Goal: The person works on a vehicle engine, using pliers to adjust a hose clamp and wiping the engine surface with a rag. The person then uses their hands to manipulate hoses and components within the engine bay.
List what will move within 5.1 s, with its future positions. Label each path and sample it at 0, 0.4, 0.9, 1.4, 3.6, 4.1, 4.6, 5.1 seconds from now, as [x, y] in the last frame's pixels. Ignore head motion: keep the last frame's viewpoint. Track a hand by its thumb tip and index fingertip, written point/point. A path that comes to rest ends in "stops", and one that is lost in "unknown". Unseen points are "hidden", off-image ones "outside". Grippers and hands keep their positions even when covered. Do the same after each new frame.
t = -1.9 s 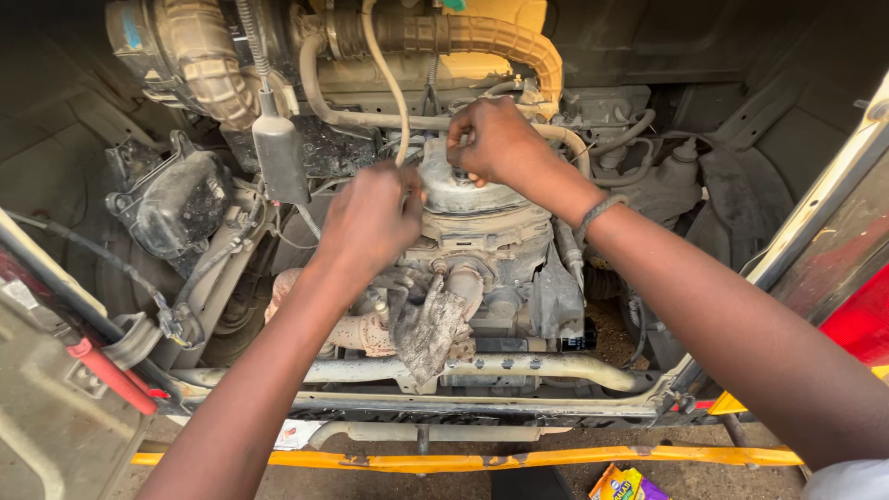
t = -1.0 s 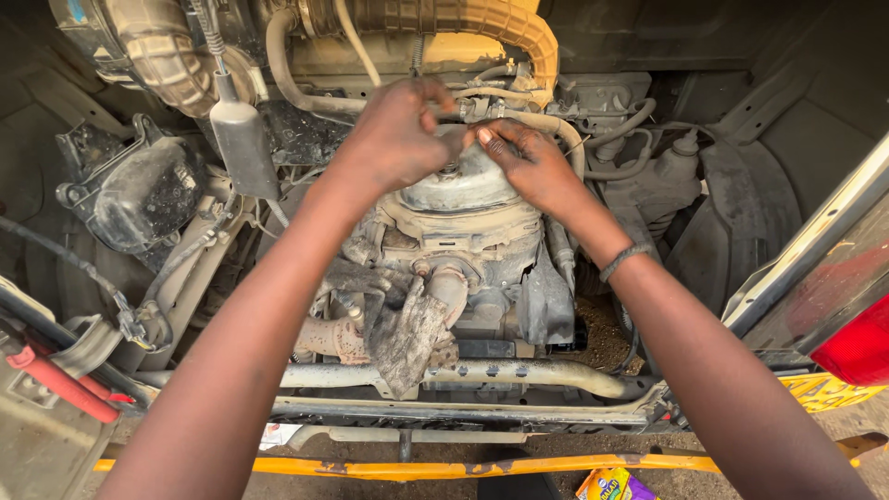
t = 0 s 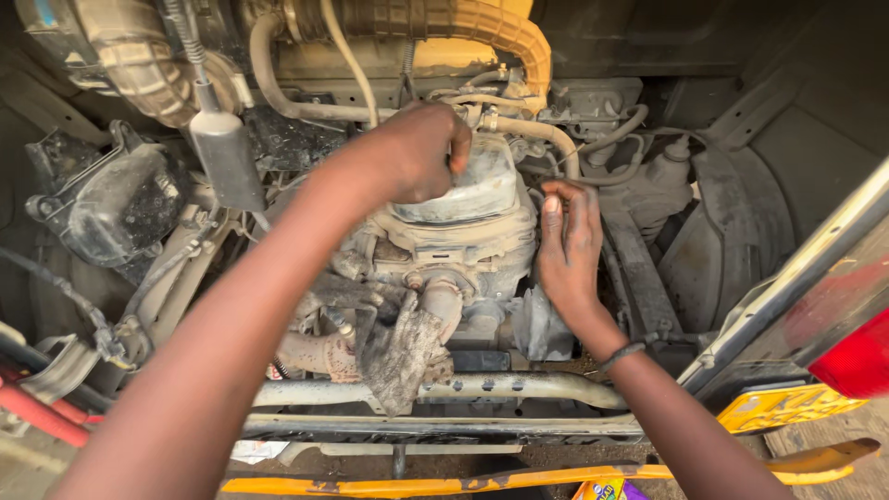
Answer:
small dark wing-nut cap: [442, 178] [442, 178] [442, 178] [443, 181] [434, 169] [426, 177] [421, 183] hidden
left hand: [442, 185]/[456, 169] [443, 182]/[460, 182] [443, 136]/[437, 105] [459, 169]/[438, 177] [387, 173]/[383, 172] [386, 184]/[395, 178] [399, 177]/[399, 167] [330, 246]/[334, 228]
right hand: [550, 199]/[549, 192] [547, 204]/[547, 193] [539, 213]/[539, 200] [525, 215]/[527, 201] [435, 154]/[460, 154] [422, 161]/[439, 153] [418, 165]/[433, 149] [432, 149]/[447, 143]

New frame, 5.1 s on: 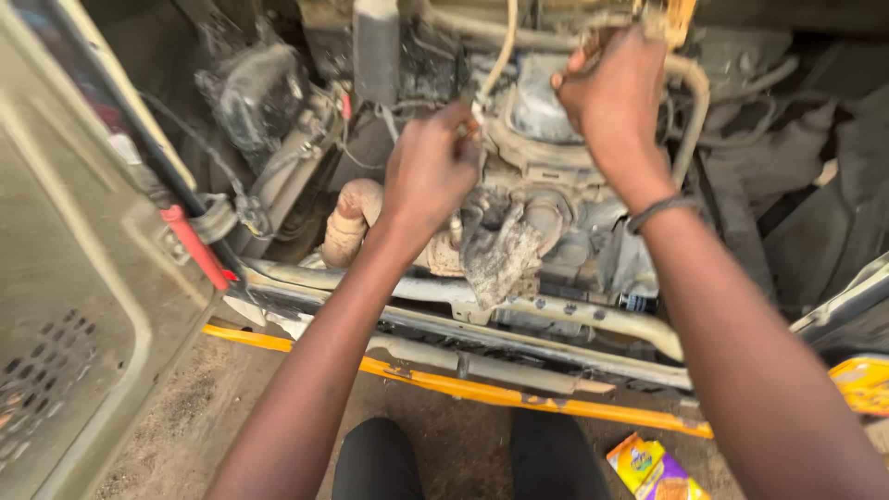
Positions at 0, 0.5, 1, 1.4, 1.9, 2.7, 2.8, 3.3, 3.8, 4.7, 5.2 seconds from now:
red-handled pliers: [178, 222] [176, 223] [174, 218] [170, 213] [192, 207] [202, 218] [204, 217] [184, 190] [242, 88] [522, 99] outside
perforated metal engine door: [76, 299] [76, 299] [76, 299] [76, 299] [76, 299] [15, 250] [17, 243] outside [134, 159] stops
left hand: [465, 146]/[471, 131] [213, 245]/[189, 265] [206, 245]/[197, 253] [194, 216]/[206, 243] [184, 227]/[159, 256] [57, 102]/[9, 99] [68, 110]/[17, 101] [94, 144]/[38, 118] [126, 83]/[18, 22] [548, 61]/[550, 81] outside
right hand: [569, 77]/[588, 71] [560, 88]/[575, 83] [553, 89]/[576, 91] [560, 86]/[575, 89] [352, 186]/[358, 159] [218, 224]/[212, 251] [222, 222]/[217, 250] [200, 191]/[193, 227] [298, 98]/[274, 148] [497, 103]/[500, 15] outside

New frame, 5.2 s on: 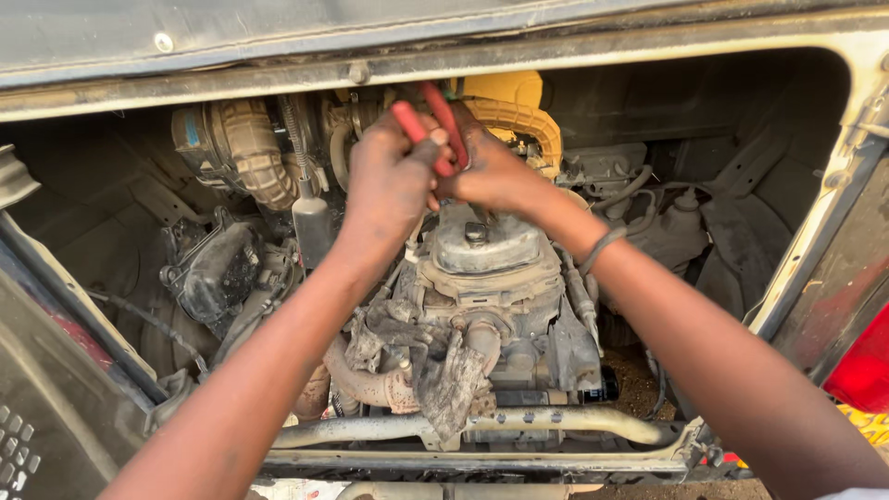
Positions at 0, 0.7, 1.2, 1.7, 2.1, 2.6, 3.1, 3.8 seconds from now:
red-handled pliers: [447, 156] [447, 167] [472, 170] [473, 171] [467, 165] [470, 170] [472, 161] [456, 157]
left hand: [438, 133]/[434, 128] [431, 110]/[430, 140] [470, 66]/[475, 85] [495, 56]/[507, 73] [464, 74]/[470, 74] [468, 72]/[472, 97] [450, 116]/[422, 94] [487, 170]/[427, 117]
right hand: [424, 180]/[428, 79] [439, 164]/[427, 112] [463, 166]/[447, 123] [451, 154]/[466, 139] [454, 139]/[438, 147] [445, 142]/[449, 151] [453, 131]/[438, 118] [469, 31]/[442, 47]

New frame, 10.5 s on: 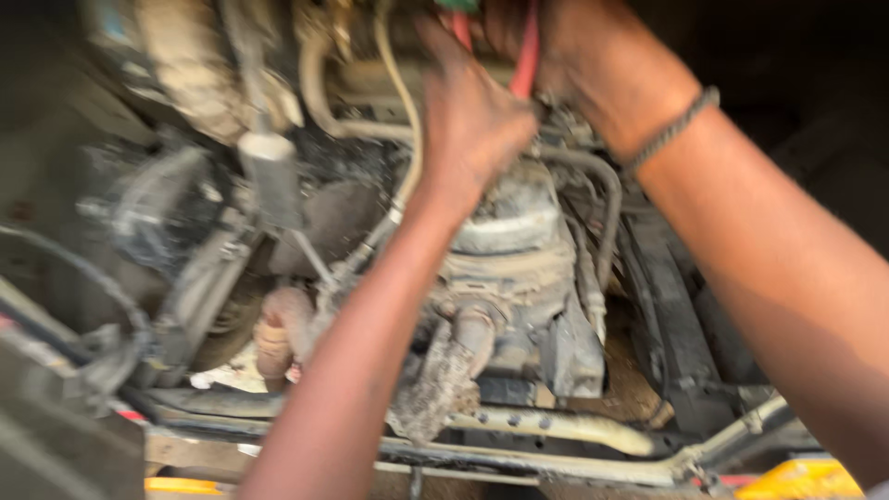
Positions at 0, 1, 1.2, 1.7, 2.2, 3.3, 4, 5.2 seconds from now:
red-handled pliers: [503, 72] [217, 431] [97, 420] [105, 337] [62, 334] [12, 358] [23, 387] [74, 399]
dirty grey rag: [433, 389] hidden hidden hidden hidden hidden hidden [367, 269]
left hand: [515, 94]/[430, 12] [290, 368]/[130, 405] [186, 396]/[27, 387] [137, 420]/[167, 434] [74, 427]/[67, 424] [28, 450]/outside [22, 452]/outside [423, 313]/[435, 281]
right hand: outside [300, 328]/[258, 353] [192, 306]/[170, 330] [94, 339]/[97, 305] [58, 330]/[66, 310] [1, 349]/[28, 333] [28, 395]/[42, 366] [538, 290]/[535, 278]

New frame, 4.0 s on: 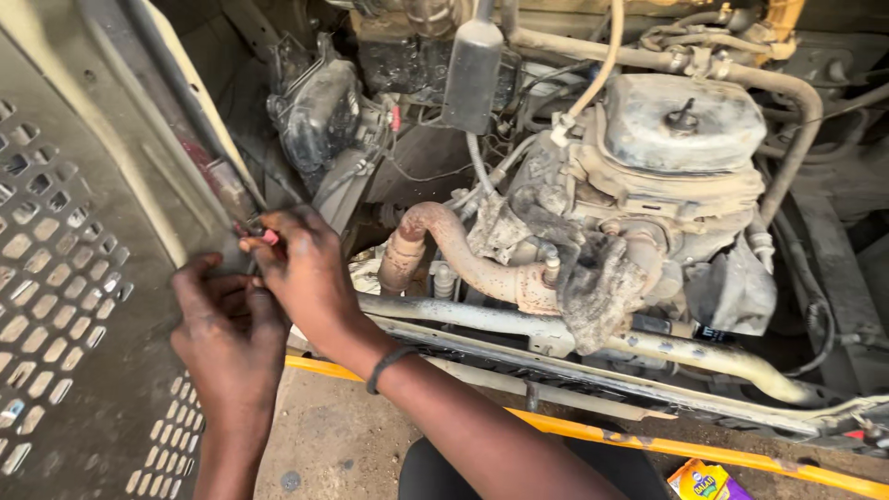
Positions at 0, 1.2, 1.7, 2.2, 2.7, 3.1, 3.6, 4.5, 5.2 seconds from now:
red-handled pliers: [258, 233] [293, 252] stops
dirty grey rag: hidden [576, 163] [662, 211] [611, 221] [599, 213] [602, 203] [605, 231] [620, 204] [667, 199]
left hand: [255, 289]/[219, 259] [628, 215]/[654, 181] [694, 240]/[749, 201] [571, 206]/[564, 188] [713, 254]/[734, 212] [634, 235]/[680, 207] [735, 231]/[762, 201] [663, 225]/[679, 197] [674, 237]/[680, 203]
right hand: [255, 243]/[265, 221] [761, 206]/[750, 196] [806, 196]/[823, 186] [794, 206]/[806, 202] [779, 212]/[783, 211] [779, 217]/[790, 213] [777, 230]/[785, 221] [771, 229]/[777, 225] [767, 232]/[775, 226]

